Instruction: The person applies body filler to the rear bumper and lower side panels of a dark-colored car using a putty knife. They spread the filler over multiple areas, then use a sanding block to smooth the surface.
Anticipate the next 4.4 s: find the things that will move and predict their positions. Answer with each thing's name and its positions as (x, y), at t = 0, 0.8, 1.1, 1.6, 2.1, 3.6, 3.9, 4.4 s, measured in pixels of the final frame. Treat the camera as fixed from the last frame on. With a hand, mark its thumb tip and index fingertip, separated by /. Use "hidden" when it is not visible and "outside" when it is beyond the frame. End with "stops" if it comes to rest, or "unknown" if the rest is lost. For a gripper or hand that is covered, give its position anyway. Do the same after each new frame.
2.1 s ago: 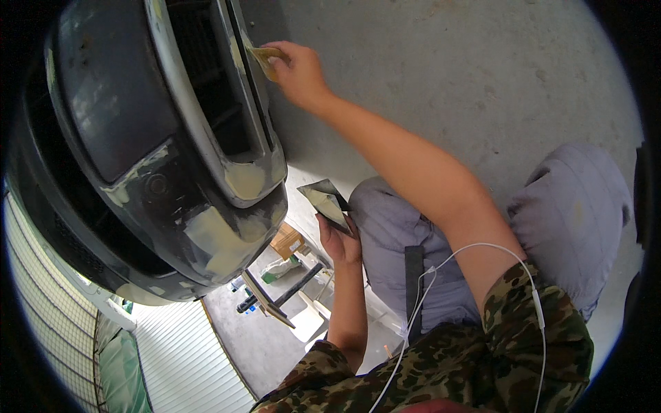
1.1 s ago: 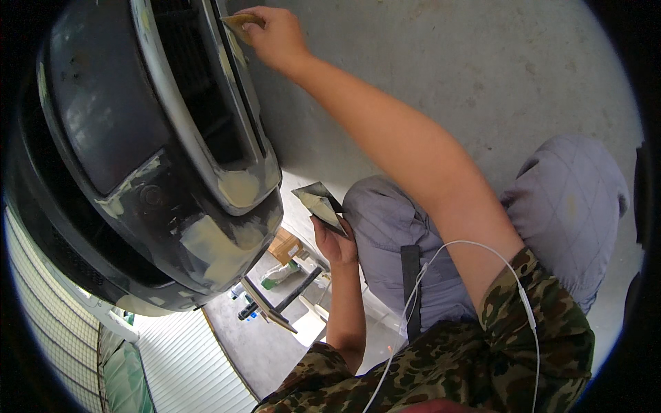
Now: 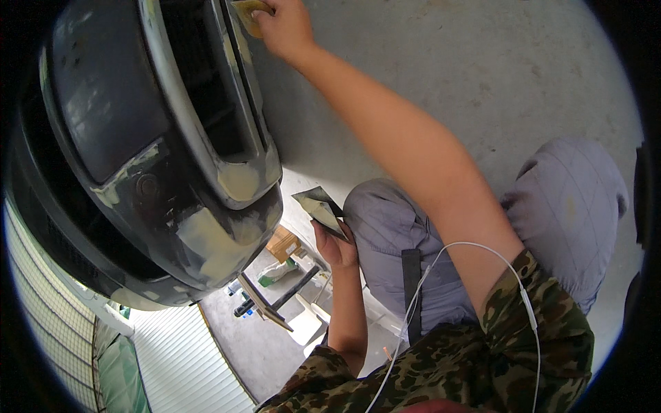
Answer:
yellow plastic filler spreader: (249, 15) (276, 71) (267, 32) (261, 24) (257, 61) (21, 139) (65, 201) (56, 208)
metal putty knives with body filler: (321, 210) (322, 217) (323, 217) (323, 211) (315, 214) (190, 319) (207, 320) (194, 297)
left hand: (309, 224)/(312, 208) (308, 232)/(311, 216) (311, 232)/(315, 218) (312, 226)/(315, 213) (304, 229)/(307, 215) (179, 328)/(177, 305) (199, 327)/(194, 311) (188, 309)/(183, 289)
right hand: (258, 13)/(250, 4) (282, 66)/(281, 54) (268, 19)/(271, 9) (256, 15)/(258, 3) (254, 56)/(251, 43) unknown

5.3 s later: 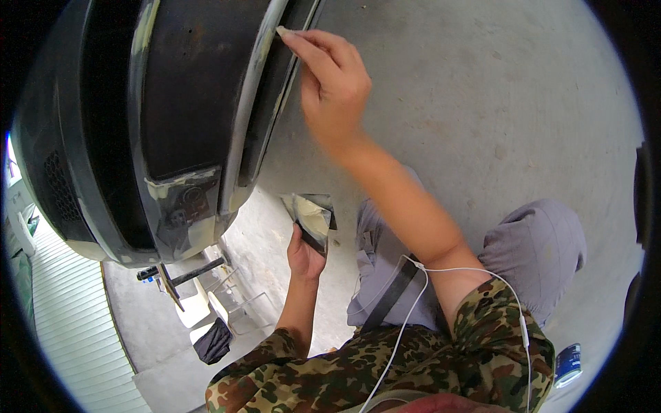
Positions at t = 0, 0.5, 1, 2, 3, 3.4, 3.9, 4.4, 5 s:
yellow plastic filler spreader: (287, 35) (265, 67) (295, 22) (298, 37) (338, 21) (302, 50) (293, 11) (268, 53) (314, 3)
metal putty knives with body filler: (312, 218) (308, 213) (316, 211) (323, 206) (330, 199) (332, 199) (322, 207) (314, 211) (332, 211)
left hand: (289, 229)/(304, 209) (287, 221)/(300, 205) (293, 220)/(307, 200) (301, 215)/(313, 198) (310, 208)/(322, 192) (311, 208)/(323, 191) (300, 217)/(314, 199) (293, 219)/(306, 203) (311, 217)/(323, 201)
right hand: (304, 64)/(289, 44) (272, 89)/(254, 82) (286, 63)/(273, 51) (314, 65)/(298, 51) (346, 26)/(339, 9) (324, 62)/(309, 47) (323, 29)/(301, 11) (293, 72)/(273, 60) (339, 23)/(323, 5)

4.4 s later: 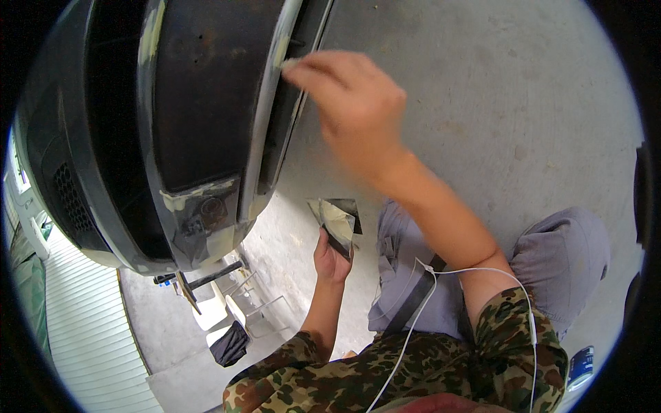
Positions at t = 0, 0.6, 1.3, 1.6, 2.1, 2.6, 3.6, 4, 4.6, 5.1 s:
yellow plastic filler spreader: (289, 66) (335, 12) outside outside hidden hidden hidden hidden hidden hidden
metal putty knives with body filler: (338, 222) (355, 222) (410, 229) (489, 211) (528, 217) (476, 196) (461, 186) (455, 186) (458, 181) (464, 186)
left hand: (317, 231)/(329, 214) (335, 228)/(347, 213) (387, 239)/(402, 218) (471, 221)/(486, 196) (517, 228)/(528, 200) (454, 202)/(472, 177) (435, 191)/(454, 169) (427, 194)/(447, 172) (431, 186)/(450, 164) (439, 191)/(457, 171)
right hand: (317, 86)/(295, 74) (362, 33)/(345, 15) outside unknown

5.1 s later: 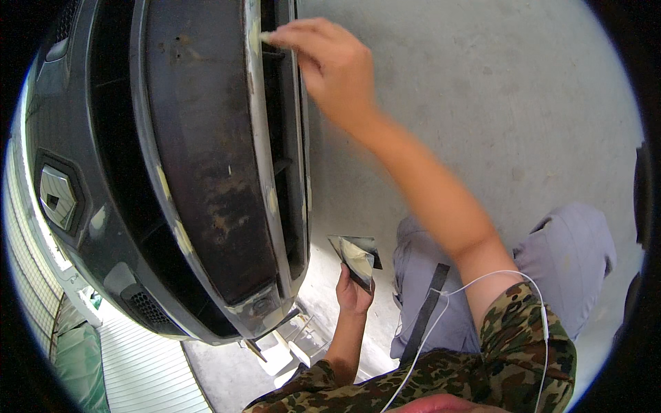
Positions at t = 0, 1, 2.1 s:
yellow plastic filler spreader: (270, 38) (270, 60) outside
right hand: (301, 50)/(278, 42) (296, 71)/(277, 67) (312, 3)/outside

